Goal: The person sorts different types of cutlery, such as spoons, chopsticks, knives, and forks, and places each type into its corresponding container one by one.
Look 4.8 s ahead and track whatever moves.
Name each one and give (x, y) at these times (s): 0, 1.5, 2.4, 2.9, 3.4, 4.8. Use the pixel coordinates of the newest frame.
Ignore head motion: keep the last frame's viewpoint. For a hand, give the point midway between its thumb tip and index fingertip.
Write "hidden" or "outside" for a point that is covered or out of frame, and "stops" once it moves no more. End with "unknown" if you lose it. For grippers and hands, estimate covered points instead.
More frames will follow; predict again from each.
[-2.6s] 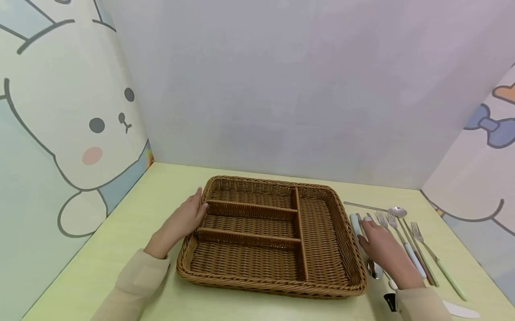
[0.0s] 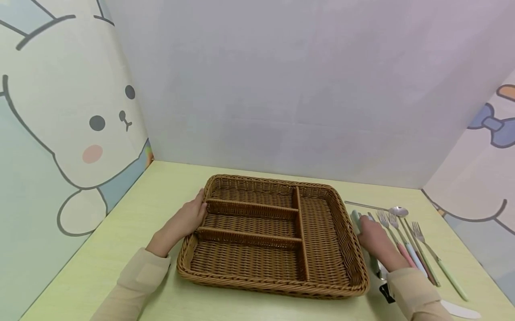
pale mint knife: (366, 243) (342, 237) (334, 244) stops
right hand: (366, 236) (336, 230) (329, 242) (326, 241) (335, 227) (370, 237)

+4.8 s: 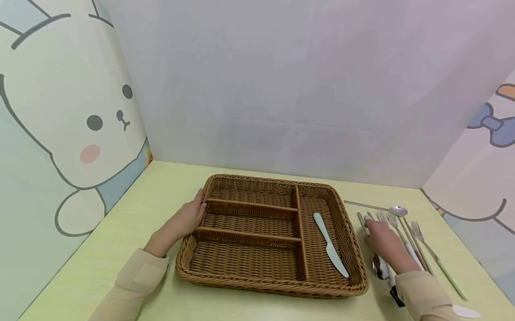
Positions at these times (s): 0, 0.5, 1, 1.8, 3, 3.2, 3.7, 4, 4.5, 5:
long steel spoon: (370, 246) (370, 246) (370, 244) (365, 226) (306, 232) (294, 236) (270, 250) (263, 256) (258, 263) (255, 265)
right hand: (370, 236) (372, 238) (372, 235) (363, 220) (301, 234) (290, 240) (261, 254) (251, 265) (247, 272) (247, 272)

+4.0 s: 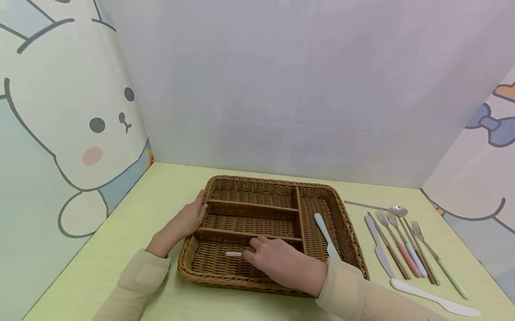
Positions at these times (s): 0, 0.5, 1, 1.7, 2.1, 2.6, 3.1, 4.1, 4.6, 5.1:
long steel spoon: (264, 256) (260, 263) (256, 265) stops
right hand: (252, 265) (249, 272) (248, 272) (253, 269) (260, 255) (294, 233) (336, 217) (377, 228) (377, 232) (379, 232)

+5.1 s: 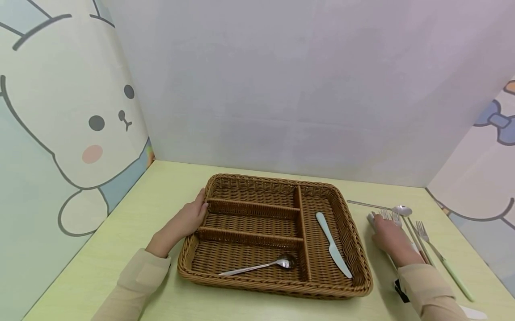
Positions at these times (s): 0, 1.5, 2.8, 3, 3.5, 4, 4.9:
pale lavender knife: (383, 244) (353, 232) (332, 249) (330, 251) (323, 251) stops
right hand: (382, 232) (346, 211) (324, 243) (323, 243) (323, 243) (340, 225) (381, 230)

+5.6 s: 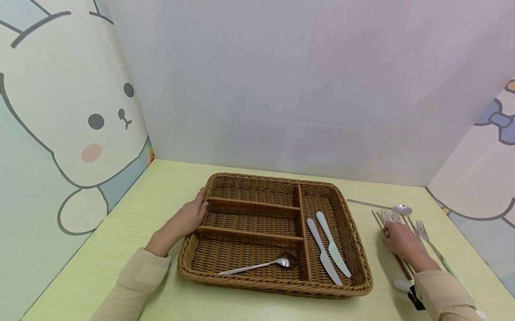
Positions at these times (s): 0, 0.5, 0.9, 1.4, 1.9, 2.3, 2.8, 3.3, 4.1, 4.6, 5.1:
metal chopstick: (390, 244) (389, 244) (388, 244) (392, 239) (384, 227) (366, 215) (337, 209) (304, 211) (280, 217) (269, 224) (263, 228)
right hand: (392, 241) (392, 240) (391, 240) (391, 233) (380, 222) (364, 214) (334, 209) (300, 214) (274, 232) (270, 239) (270, 236)

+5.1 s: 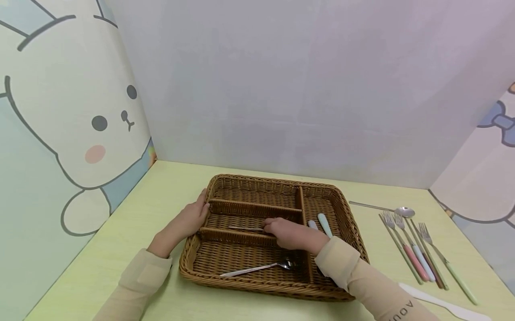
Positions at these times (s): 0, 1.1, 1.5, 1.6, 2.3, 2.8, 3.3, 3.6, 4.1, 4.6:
metal chopstick: (400, 249) (400, 249) (400, 249) (400, 249) (400, 249) (400, 249) (400, 249) (398, 248) (395, 246) (393, 240)
right hand: (271, 238) (284, 217) (311, 204) (319, 201) (370, 210) (391, 231) (398, 238) (397, 239) (394, 240) (390, 236)

